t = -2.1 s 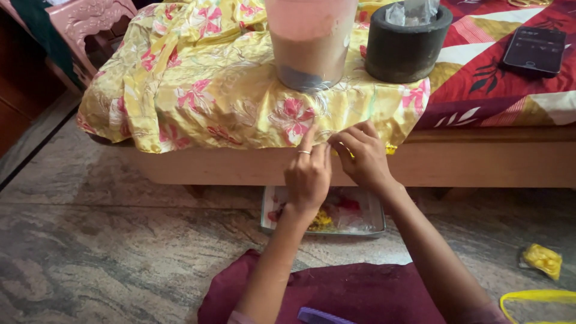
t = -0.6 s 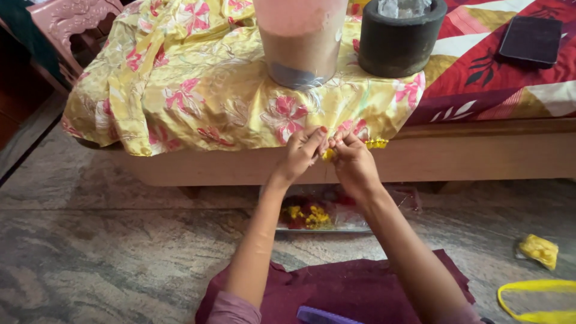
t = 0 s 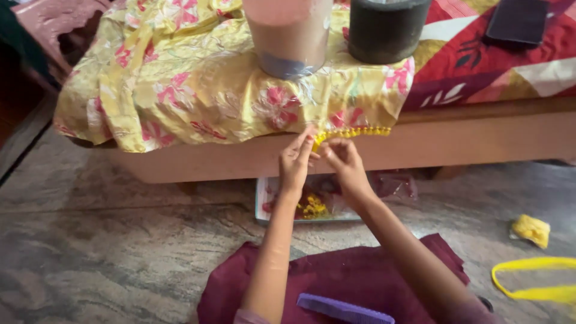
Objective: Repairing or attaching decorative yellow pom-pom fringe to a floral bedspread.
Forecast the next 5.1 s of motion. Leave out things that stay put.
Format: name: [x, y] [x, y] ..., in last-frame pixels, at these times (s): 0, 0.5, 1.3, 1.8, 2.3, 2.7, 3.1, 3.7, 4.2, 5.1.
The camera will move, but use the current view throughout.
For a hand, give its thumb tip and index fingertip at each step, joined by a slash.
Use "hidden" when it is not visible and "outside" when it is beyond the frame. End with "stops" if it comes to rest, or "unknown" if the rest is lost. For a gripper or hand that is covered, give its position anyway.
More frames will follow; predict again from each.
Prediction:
large black-handled scissors: hidden hidden [373, 209] [360, 191] [356, 188] [378, 193] [407, 191] [402, 176] [399, 167] [380, 161]
yellow pom-pom fringe: [353, 132] [347, 129] [338, 128] [339, 131] [339, 133] [349, 129] [352, 132] [357, 140] [355, 139] [350, 139]
left hand: [310, 137]/[311, 129] [318, 137]/[304, 137] [295, 137]/[298, 138] [295, 137]/[297, 139] [296, 140]/[298, 142] [305, 141]/[301, 135] [300, 143]/[303, 139] [318, 146]/[322, 149] [315, 150]/[323, 152] [312, 155]/[323, 157]
right hand: [328, 154]/[329, 150] outside [387, 240]/[392, 243] [372, 208]/[375, 217] [368, 208]/[373, 216] [391, 218]/[398, 224] [414, 217]/[425, 221] [421, 210]/[434, 207] [418, 198]/[426, 180] [401, 189]/[419, 174]

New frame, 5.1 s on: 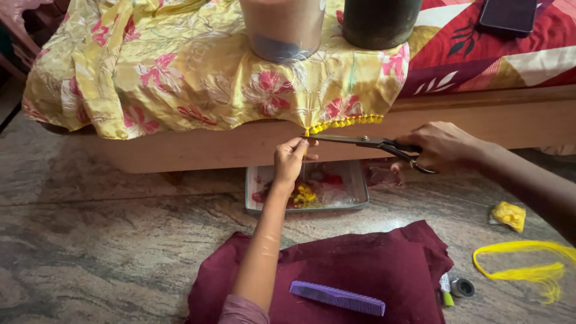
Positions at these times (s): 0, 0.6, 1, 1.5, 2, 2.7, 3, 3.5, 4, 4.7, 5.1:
large black-handled scissors: [373, 143] [373, 143] [373, 146] [397, 220] hidden hidden hidden hidden hidden hidden hidden
needle with yellow thread tuft: hidden hidden hidden hidden hidden [317, 194] [359, 224] [389, 235] [440, 220] [454, 230] [459, 234]
yellow thread offcut: hidden hidden hidden [303, 153] [300, 162] [302, 184] [291, 184] hidden hidden hidden hidden
left hand: [305, 139]/[316, 141] [306, 138]/[316, 140] [306, 139]/[314, 139] [302, 145]/[308, 146] [297, 151]/[304, 152] [295, 179]/[303, 179] [291, 183]/[293, 185] [285, 186]/[282, 185] [287, 135]/[282, 134] [299, 124]/[300, 125] [305, 127]/[305, 127]
right hand: [394, 170]/[410, 156] [397, 171]/[406, 154] [400, 171]/[406, 160] [394, 245]/[403, 234] unknown

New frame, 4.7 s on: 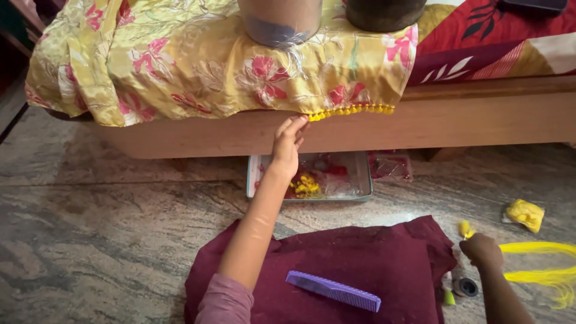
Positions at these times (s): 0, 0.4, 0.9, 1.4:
yellow pom-pom fringe: [351, 110] [351, 112] [355, 116] [360, 120]
left hand: [303, 119]/[305, 119] [309, 123]/[309, 123] [305, 117]/[308, 111] [320, 119]/[320, 125]
right hand: [465, 242]/[468, 248] [399, 189]/[403, 187] [340, 124]/[335, 119] [376, 113]/[370, 112]

